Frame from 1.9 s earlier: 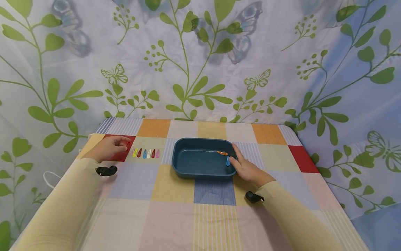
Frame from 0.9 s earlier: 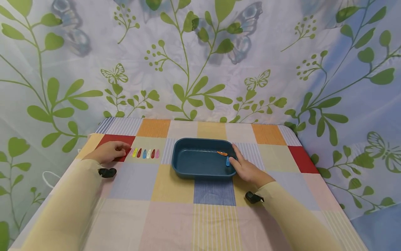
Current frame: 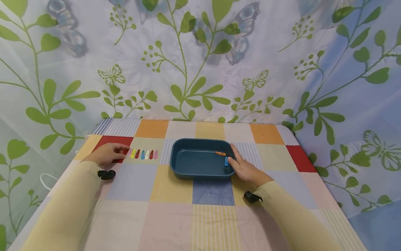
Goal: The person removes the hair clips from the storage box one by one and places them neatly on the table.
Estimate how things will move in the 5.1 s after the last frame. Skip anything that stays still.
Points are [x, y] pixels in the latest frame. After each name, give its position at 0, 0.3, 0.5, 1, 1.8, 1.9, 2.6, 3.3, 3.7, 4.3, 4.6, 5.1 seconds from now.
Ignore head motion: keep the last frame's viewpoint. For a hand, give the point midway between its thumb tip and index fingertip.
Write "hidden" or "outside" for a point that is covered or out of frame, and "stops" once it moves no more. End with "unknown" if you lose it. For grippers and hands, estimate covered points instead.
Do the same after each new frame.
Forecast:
left hand: [130, 154] [129, 153] [129, 148] [154, 135] [197, 140] [199, 140] [213, 143] [221, 147] [225, 149] [229, 160] [230, 163] [229, 165]

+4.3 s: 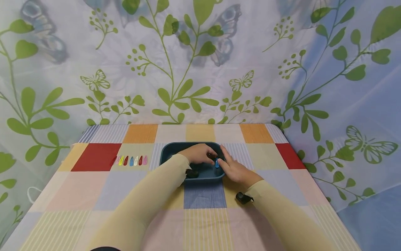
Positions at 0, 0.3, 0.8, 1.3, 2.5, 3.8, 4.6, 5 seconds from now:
blue hair clip: [217, 164] [217, 164] [216, 165] [216, 165] hidden [200, 140] [147, 134] [118, 142]
left hand: [219, 161] [220, 165] [219, 167] [220, 168] [216, 163] [206, 141] [152, 133] [122, 141]

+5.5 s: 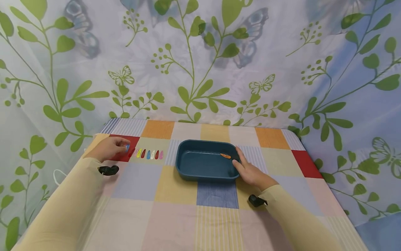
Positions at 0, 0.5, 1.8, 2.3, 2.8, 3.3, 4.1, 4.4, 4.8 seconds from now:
left hand: [130, 146] [129, 152] [130, 152] [130, 152] [130, 152] [132, 143] [205, 140] [221, 146] [230, 153]

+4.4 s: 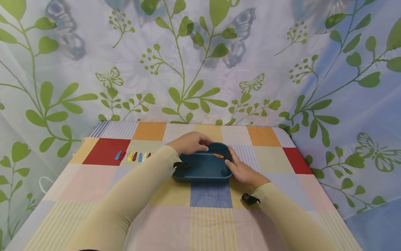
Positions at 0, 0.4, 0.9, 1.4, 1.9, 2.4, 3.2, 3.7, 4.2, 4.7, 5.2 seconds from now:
orange hair clip: [218, 155] [218, 155] [220, 157] hidden hidden hidden hidden hidden [206, 140] [189, 132] [161, 129]
left hand: [213, 146] [222, 152] [223, 159] [221, 163] [218, 163] [219, 162] [221, 159] [216, 157] [212, 143] [195, 135] [166, 131]

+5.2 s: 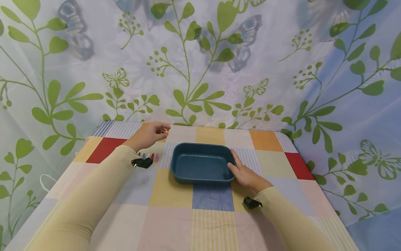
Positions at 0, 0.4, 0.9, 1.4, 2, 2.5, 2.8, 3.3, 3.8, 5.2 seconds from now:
orange hair clip: [165, 130] [141, 134] [117, 145] [114, 152] [115, 152] stops
left hand: [171, 132] [146, 136] [122, 146] [118, 153] [119, 153] [119, 153] [119, 154] [120, 154] [120, 154] [117, 147]

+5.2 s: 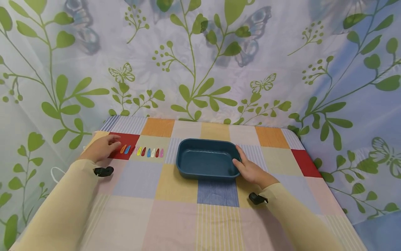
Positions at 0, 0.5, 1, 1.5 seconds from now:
left hand: [123, 142] [143, 139] [167, 148] [180, 142]
right hand: [238, 152] [238, 152] [247, 151] [249, 147]

